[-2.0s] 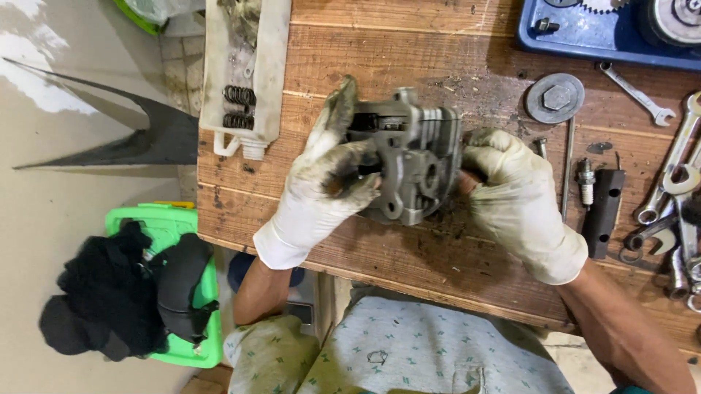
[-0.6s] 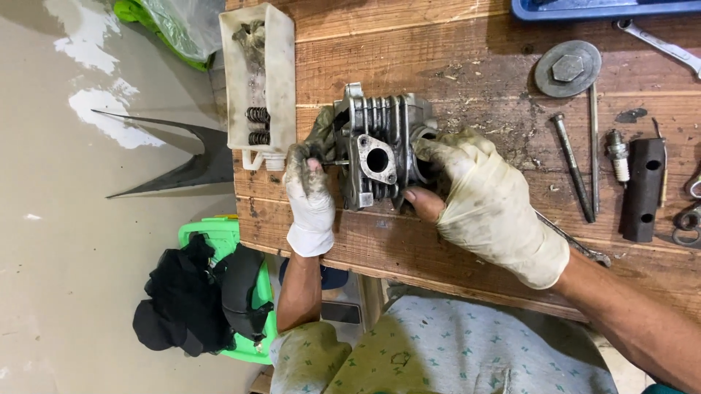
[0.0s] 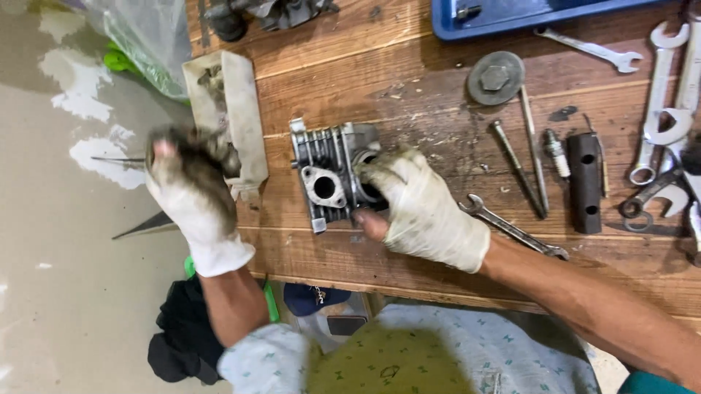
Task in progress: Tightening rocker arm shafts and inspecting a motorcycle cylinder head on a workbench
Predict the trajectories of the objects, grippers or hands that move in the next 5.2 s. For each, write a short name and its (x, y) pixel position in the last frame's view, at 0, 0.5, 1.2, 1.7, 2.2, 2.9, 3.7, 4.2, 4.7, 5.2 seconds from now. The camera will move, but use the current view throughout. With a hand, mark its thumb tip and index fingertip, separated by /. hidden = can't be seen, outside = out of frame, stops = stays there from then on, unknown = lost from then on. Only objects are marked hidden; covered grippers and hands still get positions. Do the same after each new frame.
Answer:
grey finned metal cylinder head: (340, 175) (351, 177) (347, 162) (343, 166) (344, 179) (396, 177) (391, 174) (392, 178) (391, 176) (397, 176)
left hand: (161, 139)/(193, 144) (363, 45)/(338, 23) (357, 180)/(317, 121) (318, 180)/(281, 138) (333, 224)/(291, 173) (340, 210)/(346, 159) (353, 187)/(364, 153) (351, 188)/(360, 155) (333, 208)/(339, 153) (348, 197)/(341, 156)
right hand: (354, 213)/(362, 173) (361, 213)/(370, 169) (378, 203)/(392, 165) (400, 161)/(388, 114) (368, 147)/(341, 147) (421, 190)/(444, 175) (398, 212)/(418, 188) (407, 220)/(410, 194) (431, 223)/(434, 201) (429, 257)/(429, 222)

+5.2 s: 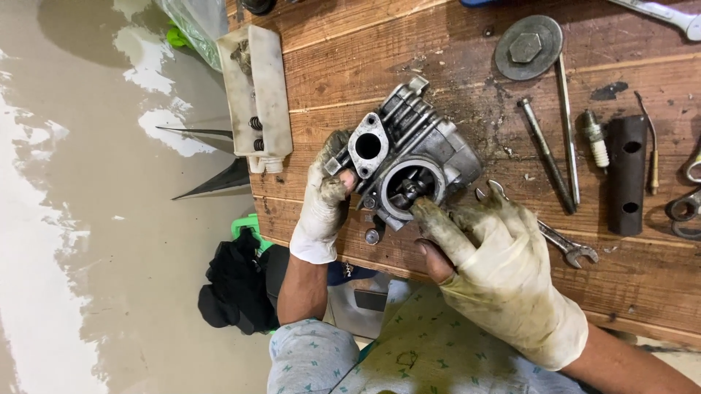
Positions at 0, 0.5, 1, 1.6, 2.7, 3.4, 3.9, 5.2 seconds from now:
grey finned metal cylinder head: (405, 156) (394, 153) (362, 112) (356, 107) (392, 157) (388, 158) (392, 159) (394, 159)
left hand: (350, 175)/(351, 133) (338, 165)/(352, 130) (295, 124)/(329, 117) (328, 134)/(359, 127) (350, 152)/(360, 125) (350, 154)/(363, 127) (353, 159)/(364, 129) (354, 161)/(366, 131)
right hand: (425, 243)/(425, 207) (410, 264)/(416, 222) (360, 263)/(353, 209) (358, 246)/(343, 200) (412, 226)/(400, 194) (389, 218)/(391, 179) (401, 235)/(393, 194) (380, 236)/(379, 186)

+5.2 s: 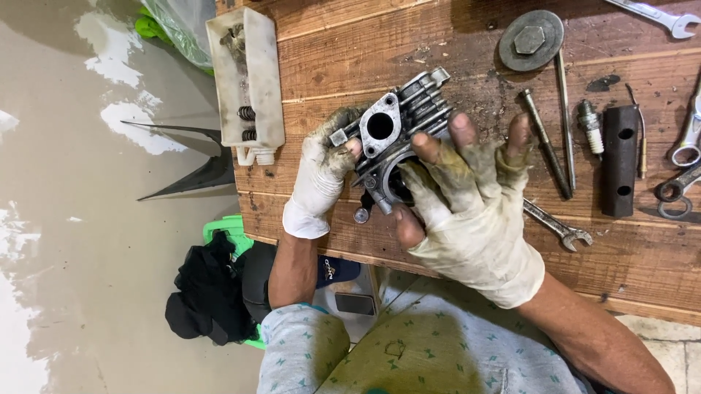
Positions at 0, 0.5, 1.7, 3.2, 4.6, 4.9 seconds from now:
right hand: (394, 215)/(397, 163) (395, 216)/(398, 163) (395, 227)/(394, 158) (422, 213)/(402, 182) (422, 224)/(409, 175) (433, 190)/(419, 155)

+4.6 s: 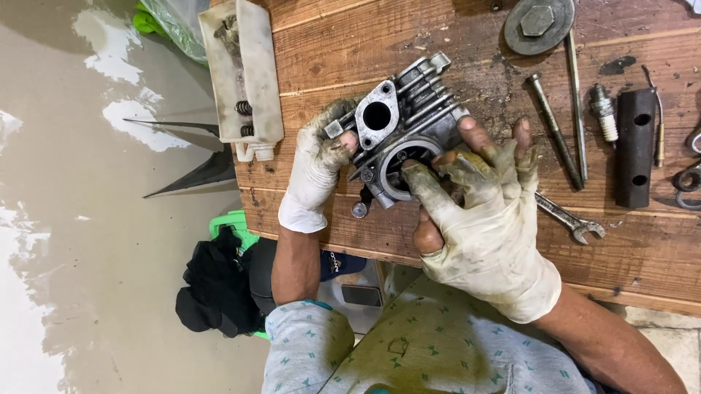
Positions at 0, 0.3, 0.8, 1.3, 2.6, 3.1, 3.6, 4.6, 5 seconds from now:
grey finned metal cylinder head: (401, 131) (397, 128) (365, 106) (371, 101) (385, 109) (381, 114) (385, 117) (390, 118) (395, 122)
left hand: (355, 138)/(365, 105) (355, 127)/(363, 100) (305, 77)/(333, 71) (324, 66)/(340, 73) (354, 80)/(353, 101) (358, 82)/(362, 102) (363, 86)/(382, 85) (365, 94)/(377, 96) (371, 101)/(380, 101)
right hand: (421, 222)/(408, 170) (434, 186)/(417, 149) (410, 167)/(413, 102) (428, 168)/(422, 119) (410, 146)/(395, 94) (408, 151)/(402, 106) (418, 134)/(409, 113) (438, 137)/(417, 130) (437, 154)/(419, 138)

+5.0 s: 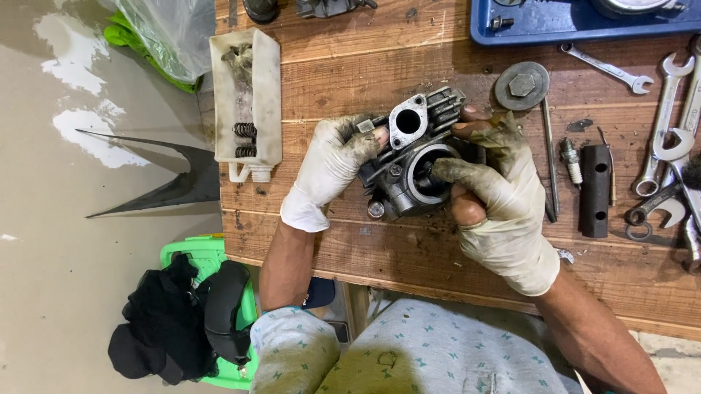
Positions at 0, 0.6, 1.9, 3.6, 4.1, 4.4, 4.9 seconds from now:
grey finned metal cylinder head: (414, 153) (415, 158) (408, 163) (411, 164) (418, 169) (412, 181) (395, 193)
engine valve with thin stem: hidden hidden hidden outside (503, 46) (468, 81) (407, 146)
left hand: (389, 134)/(394, 135) (389, 141)/(397, 132) (380, 153)/(380, 147) (372, 160)/(380, 130) (382, 163)/(387, 140) (389, 188)/(382, 150) (389, 245)/(372, 177)
right hand: (461, 182)/(438, 168) (458, 192)/(439, 169) (454, 213)/(428, 185) outside unknown

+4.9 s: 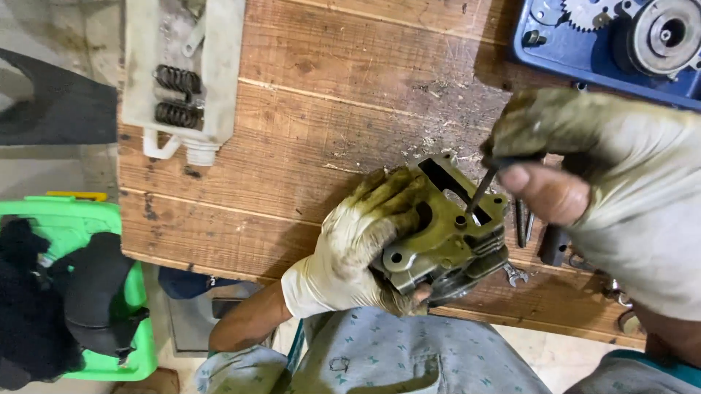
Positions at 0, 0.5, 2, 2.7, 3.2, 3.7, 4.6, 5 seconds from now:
grey finned metal cylinder head: (444, 235) (420, 236) (403, 236) (425, 258) (441, 263) (445, 268) stops
engine valve with thin stem: (483, 188) hidden hidden hidden (467, 281) (471, 310) (460, 310) (488, 321)
left hand: (428, 295)/(416, 209) (408, 316)/(415, 186) (411, 296)/(400, 214) (403, 251)/(399, 220) (437, 321)/(421, 279) (442, 333)/(421, 285) (435, 344)/(423, 283) (429, 304)/(423, 287)
right hand: (498, 162)/(500, 147) (422, 189)/(418, 178) (392, 234)/(393, 187) (429, 251)/(416, 223) (511, 283)/(491, 273) (484, 326)/(484, 297) (482, 337)/(467, 313) (530, 349)/(522, 320)

